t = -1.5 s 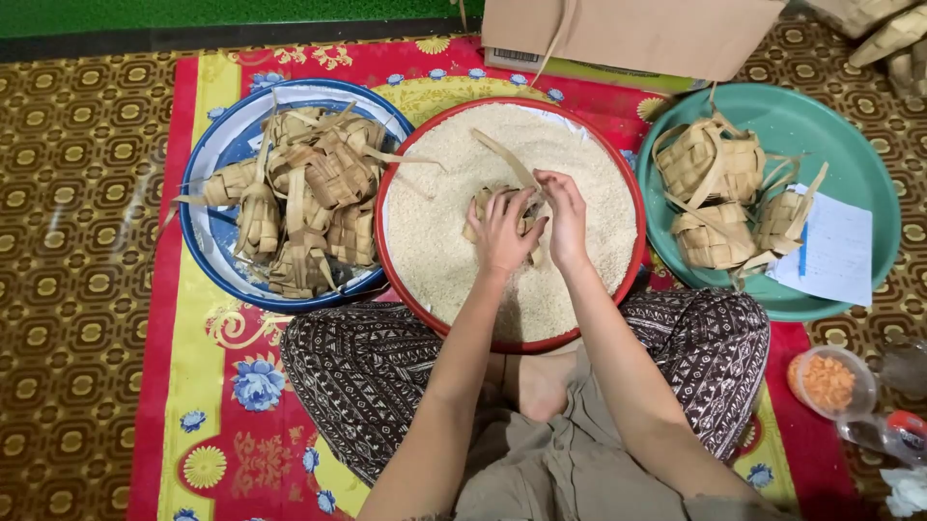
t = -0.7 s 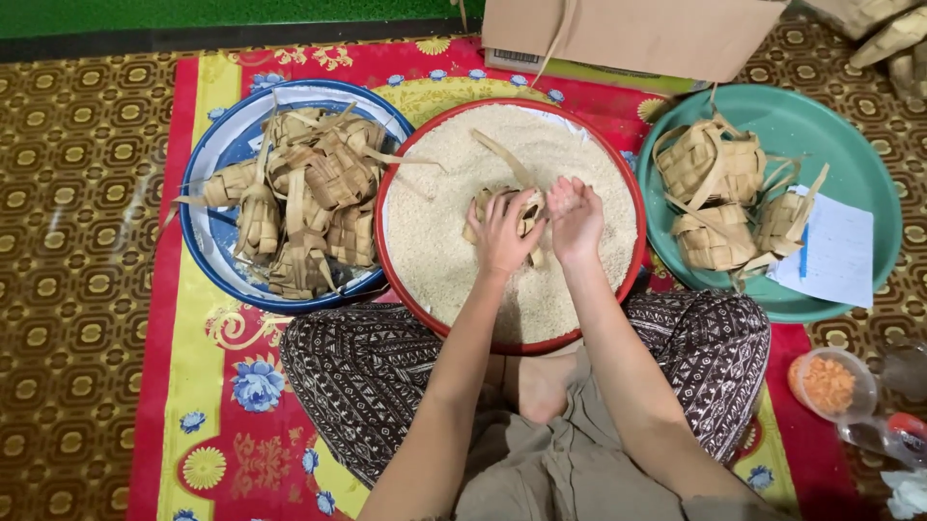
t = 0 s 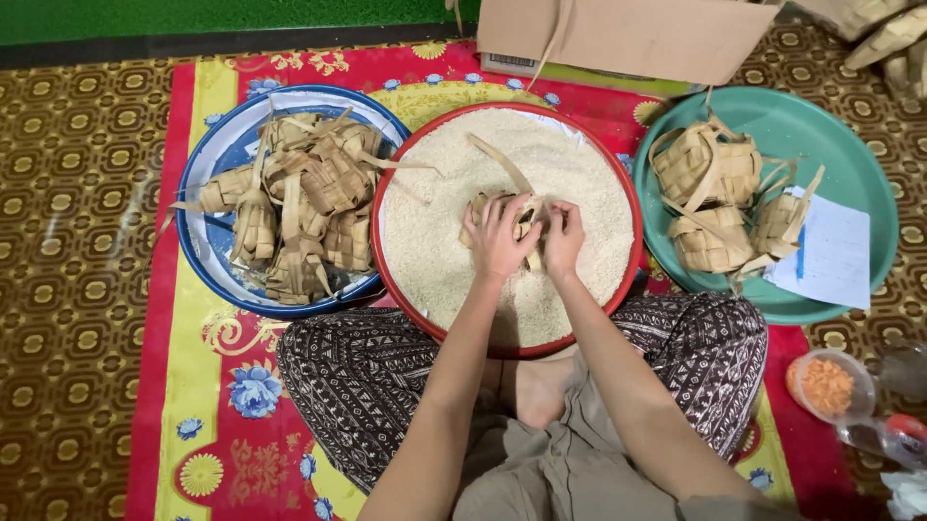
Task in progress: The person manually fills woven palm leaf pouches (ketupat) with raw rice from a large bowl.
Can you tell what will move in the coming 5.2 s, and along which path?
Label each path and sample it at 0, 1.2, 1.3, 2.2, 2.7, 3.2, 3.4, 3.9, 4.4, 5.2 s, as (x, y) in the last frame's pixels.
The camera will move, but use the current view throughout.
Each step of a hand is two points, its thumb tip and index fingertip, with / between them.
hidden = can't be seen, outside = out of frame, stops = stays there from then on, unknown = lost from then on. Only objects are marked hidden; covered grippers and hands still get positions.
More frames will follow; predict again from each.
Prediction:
right hand: (554, 208)/(552, 203) (571, 190)/(555, 189) (583, 194)/(571, 195) (573, 195)/(560, 193) (554, 176)/(532, 184) (547, 205)/(544, 200) (574, 201)/(562, 197) (533, 192)/(519, 194) (549, 215)/(548, 202) (545, 205)/(544, 187)

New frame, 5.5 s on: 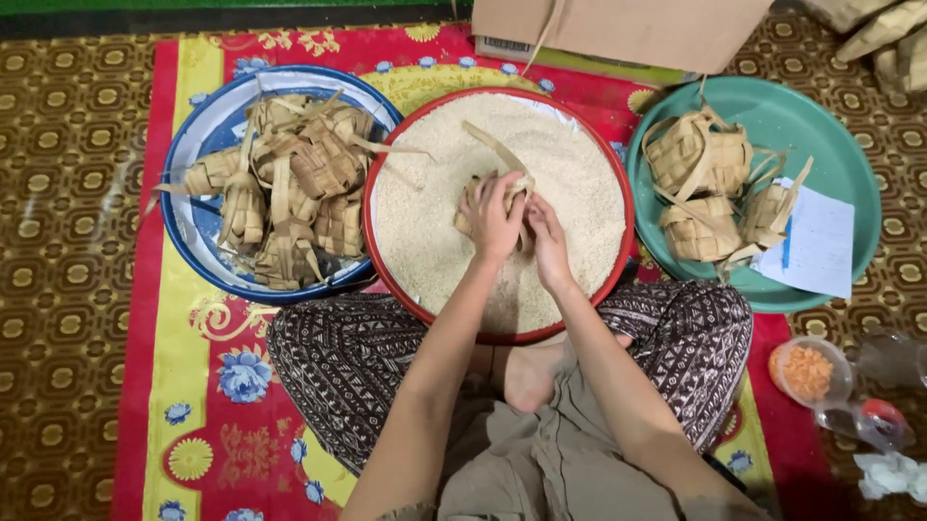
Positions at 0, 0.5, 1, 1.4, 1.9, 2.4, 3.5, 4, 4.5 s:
woven palm leaf pouch: (497, 207) (516, 194) (504, 201) (507, 202) (514, 200) (499, 206) (513, 209) stops
left hand: (524, 194)/(521, 176) (511, 175)/(504, 153) (491, 192)/(487, 171) (497, 200)/(488, 178) (496, 184)/(489, 173) (479, 190)/(473, 181) (506, 210)/(507, 200) (502, 205)/(503, 183) (495, 213)/(497, 198)
right hand: (531, 215)/(530, 192) (521, 217)/(532, 179) (496, 234)/(503, 167) (501, 235)/(502, 178) (493, 237)/(499, 217) (479, 268)/(477, 252) (493, 239)/(489, 179) (492, 230)/(503, 184) (482, 234)/(503, 184)

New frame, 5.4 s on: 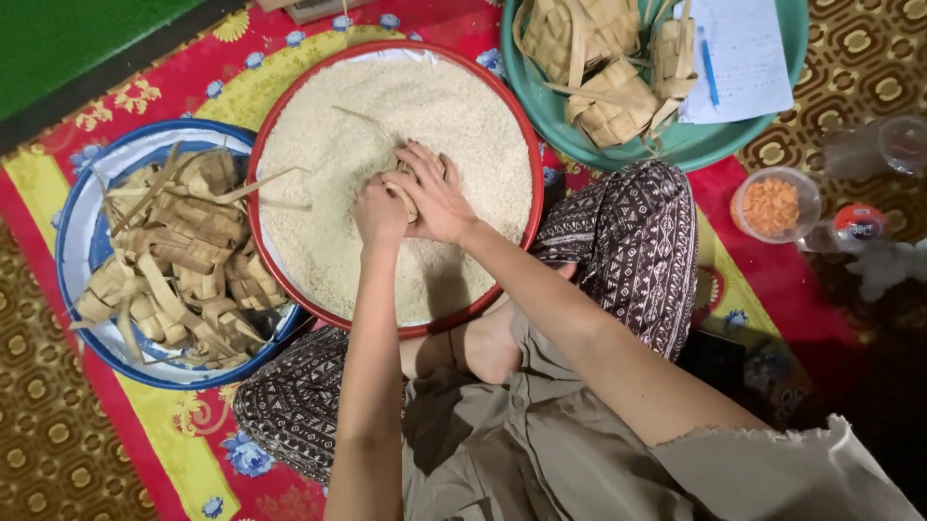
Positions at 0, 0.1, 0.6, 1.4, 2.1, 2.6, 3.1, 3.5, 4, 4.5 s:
left hand: (390, 188)/(390, 183) (393, 191)/(386, 175) (368, 185)/(357, 170) (343, 190)/(352, 182) (359, 160)/(391, 149) (357, 182)/(369, 176) (336, 159)/(375, 157) (350, 179)/(363, 172) (337, 190)/(356, 193) (377, 156)/(395, 153)
right hand: (394, 233)/(384, 176) (391, 235)/(381, 176) (391, 222)/(395, 168) (395, 215)/(406, 165) (399, 216)/(406, 166) stops

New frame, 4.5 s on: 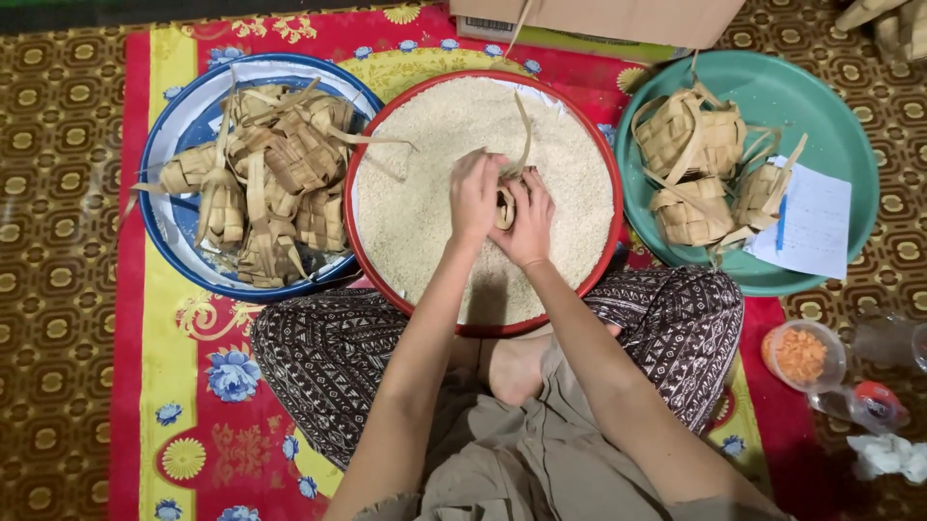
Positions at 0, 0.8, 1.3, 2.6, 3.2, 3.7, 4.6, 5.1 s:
left hand: (495, 160)/(507, 165) (457, 146)/(480, 159) (461, 179)/(465, 172) (445, 178)/(454, 174) (496, 155)/(515, 160) (459, 175)/(467, 173) (507, 157)/(521, 162) (463, 177)/(463, 179)

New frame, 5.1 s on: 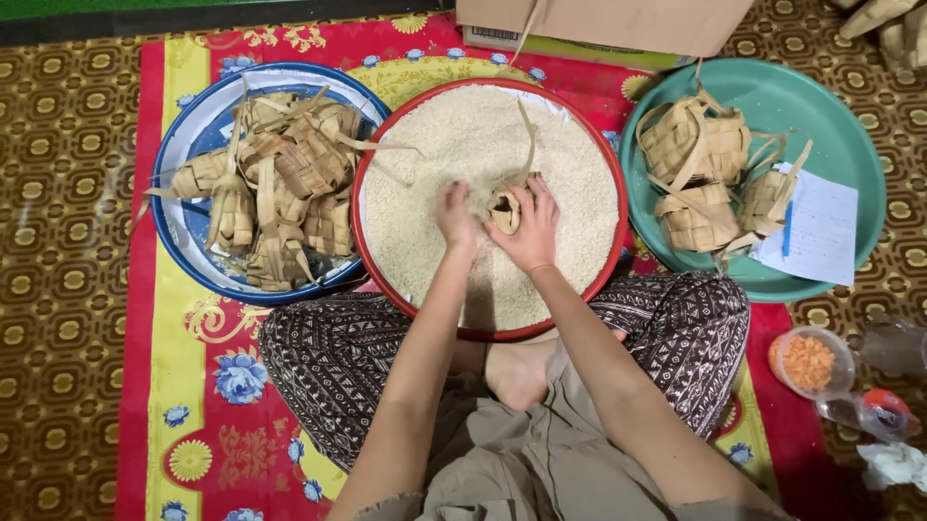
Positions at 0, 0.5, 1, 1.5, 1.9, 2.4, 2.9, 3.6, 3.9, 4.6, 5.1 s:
left hand: (467, 182)/(467, 184) (484, 161)/(493, 171) (468, 203)/(463, 195) (435, 172)/(454, 180) (519, 172)/(526, 181) (456, 189)/(464, 184) (490, 157)/(503, 173) (445, 182)/(455, 178) (440, 164)/(465, 171) (481, 183)/(480, 176) (439, 165)/(459, 176)

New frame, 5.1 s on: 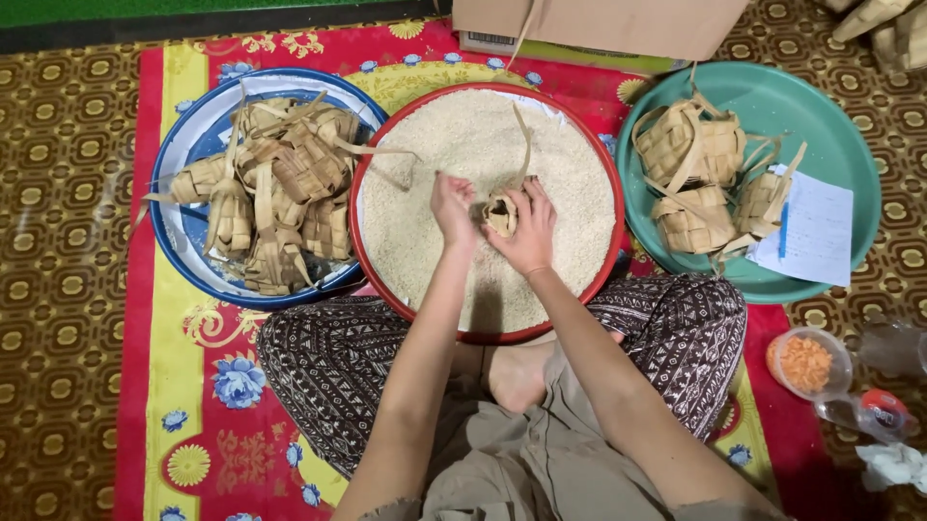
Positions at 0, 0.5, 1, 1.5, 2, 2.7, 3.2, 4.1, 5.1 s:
left hand: (437, 168)/(457, 180) (482, 183)/(480, 174) (441, 176)/(452, 180) (512, 195)/(524, 176) (508, 235)/(500, 238) (467, 395)/(439, 363) (157, 333)/(121, 333) (163, 311)/(144, 304) (249, 352)/(229, 348)

